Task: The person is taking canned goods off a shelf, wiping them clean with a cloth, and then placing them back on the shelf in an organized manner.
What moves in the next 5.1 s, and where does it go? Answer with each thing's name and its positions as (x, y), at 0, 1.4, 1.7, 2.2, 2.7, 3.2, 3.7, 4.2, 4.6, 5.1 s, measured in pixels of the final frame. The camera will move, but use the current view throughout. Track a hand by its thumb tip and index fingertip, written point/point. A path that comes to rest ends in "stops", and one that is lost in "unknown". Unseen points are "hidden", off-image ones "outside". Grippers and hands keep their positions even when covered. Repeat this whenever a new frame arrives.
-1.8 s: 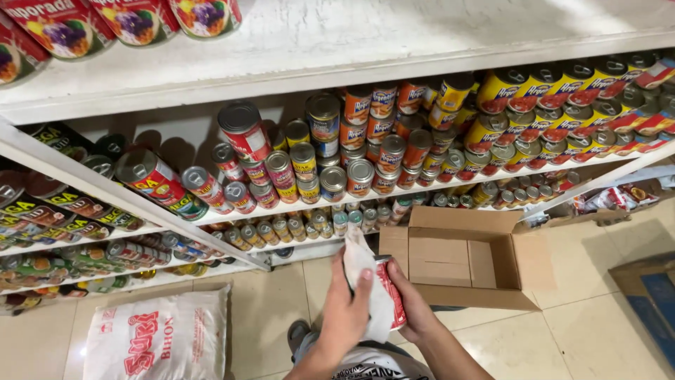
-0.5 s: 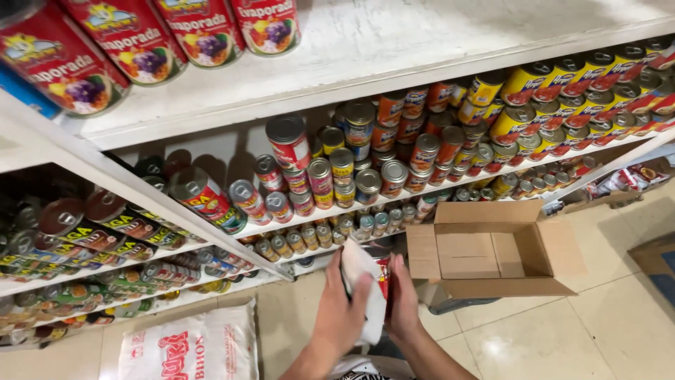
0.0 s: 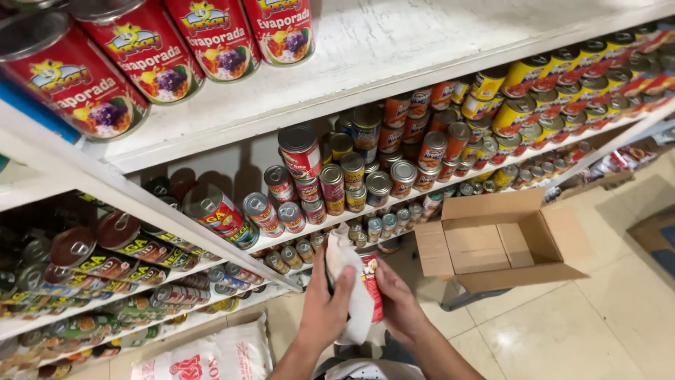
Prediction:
red Evaporada milk can: (368, 288) hidden hidden (430, 261) (420, 261) (410, 261) (359, 273) (320, 283) (294, 342) (355, 287)
white wiping cloth: (350, 285) (383, 298) (415, 283) (437, 284) (436, 275) (401, 272) (349, 299) (311, 314) (272, 336) (352, 320)
left hand: (350, 273)/(334, 241) (415, 332)/(418, 305) (442, 328)/(448, 299) (475, 327)/(476, 301) (473, 314)/(475, 291) (428, 306)/(429, 279) (360, 306)/(319, 263) (306, 315)/(281, 280) (236, 330)/(267, 296) (353, 319)/(311, 290)
right hand: (378, 272)/(359, 258) (411, 251)/(375, 271) (429, 245)/(394, 263) (425, 244)/(407, 253) (429, 231)/(406, 250) (426, 236)/(390, 241) (379, 259)/(349, 244) (323, 296)/(333, 247) (301, 331)/(289, 285) (354, 298)/(350, 250)

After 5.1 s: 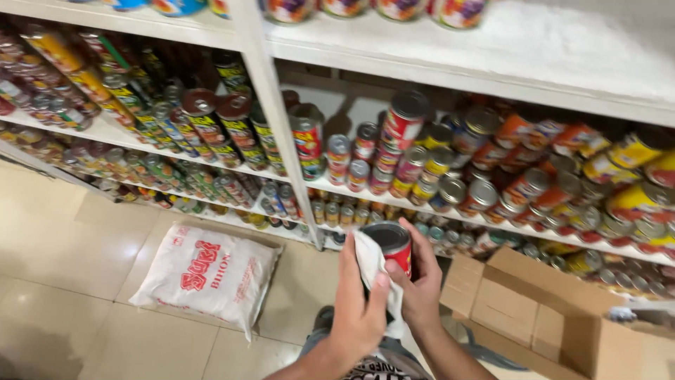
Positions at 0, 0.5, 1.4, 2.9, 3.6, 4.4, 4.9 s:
red Evaporada milk can: (390, 256) (458, 275) (461, 255) (414, 219) (502, 248) (555, 253) (522, 250)
white wiping cloth: (376, 277) (439, 298) (454, 281) (398, 243) (474, 270) (537, 283) (476, 278)
left hand: (378, 275)/(354, 234) (429, 300)/(420, 254) (462, 294)/(428, 244) (397, 257)/(386, 209) (469, 276)/(469, 230) (545, 299)/(519, 248) (477, 276)/(464, 232)
right hand: (385, 264)/(403, 225) (462, 285)/(470, 239) (475, 267)/(474, 222) (429, 225)/(443, 201) (499, 263)/(521, 219) (592, 273)/(562, 216) (592, 248)/(538, 205)

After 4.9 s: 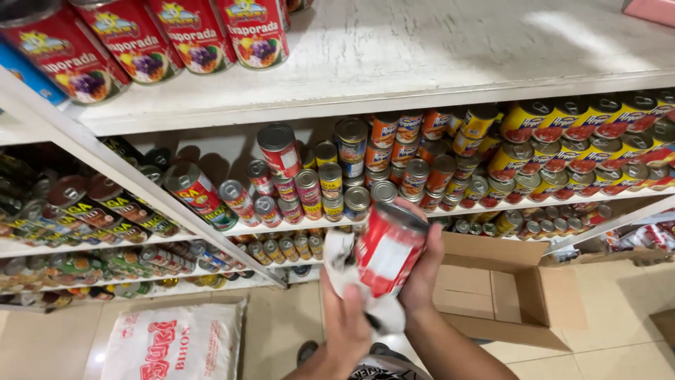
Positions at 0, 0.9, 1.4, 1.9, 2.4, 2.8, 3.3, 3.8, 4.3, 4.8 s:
red Evaporada milk can: (389, 248) (326, 230) (326, 239) (321, 235) (349, 226) (392, 232) (400, 245) (387, 253) (339, 267) (283, 258)
white wiping cloth: (359, 287) (271, 259) (248, 245) (249, 256) (324, 300) (333, 273) (359, 237) (353, 244) (305, 263) (260, 276)
left hand: (355, 286)/(342, 246) (294, 260)/(290, 245) (277, 246)/(281, 237) (282, 251)/(286, 234) (332, 284)/(337, 268) (334, 257)/(334, 235) (395, 231)/(398, 222) (380, 242)/(384, 229) (324, 262)/(332, 251) (261, 273)/(272, 265)
right hand: (437, 230)/(396, 202) (359, 211)/(330, 210) (358, 221)/(328, 222) (349, 224)/(326, 225) (380, 204)/(348, 208) (384, 255)/(396, 196) (381, 270)/(386, 217) (372, 278)/(374, 231) (322, 297)/(316, 232) (267, 296)/(267, 230)

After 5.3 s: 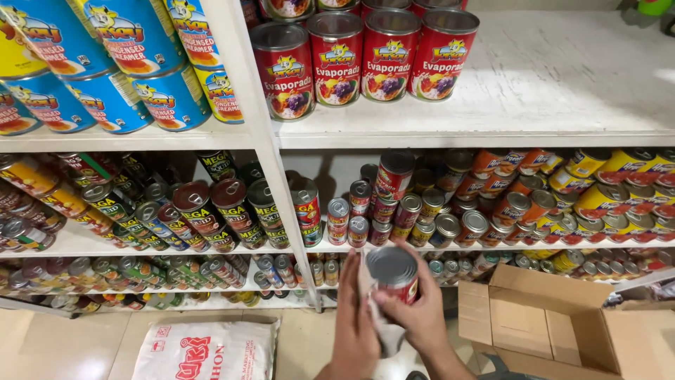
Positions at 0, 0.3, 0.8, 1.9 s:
red Evaporada milk can: (393, 278) (382, 286) (381, 265) (440, 238)
white wiping cloth: (378, 306) (367, 313) (359, 307) (413, 280)
left hand: (370, 297)/(361, 256) (357, 295)/(357, 259) (386, 318)/(340, 273) (447, 284)/(403, 244)
right hand: (373, 300)/(399, 242) (375, 311)/(386, 253) (414, 252)/(396, 247) (463, 264)/(455, 198)

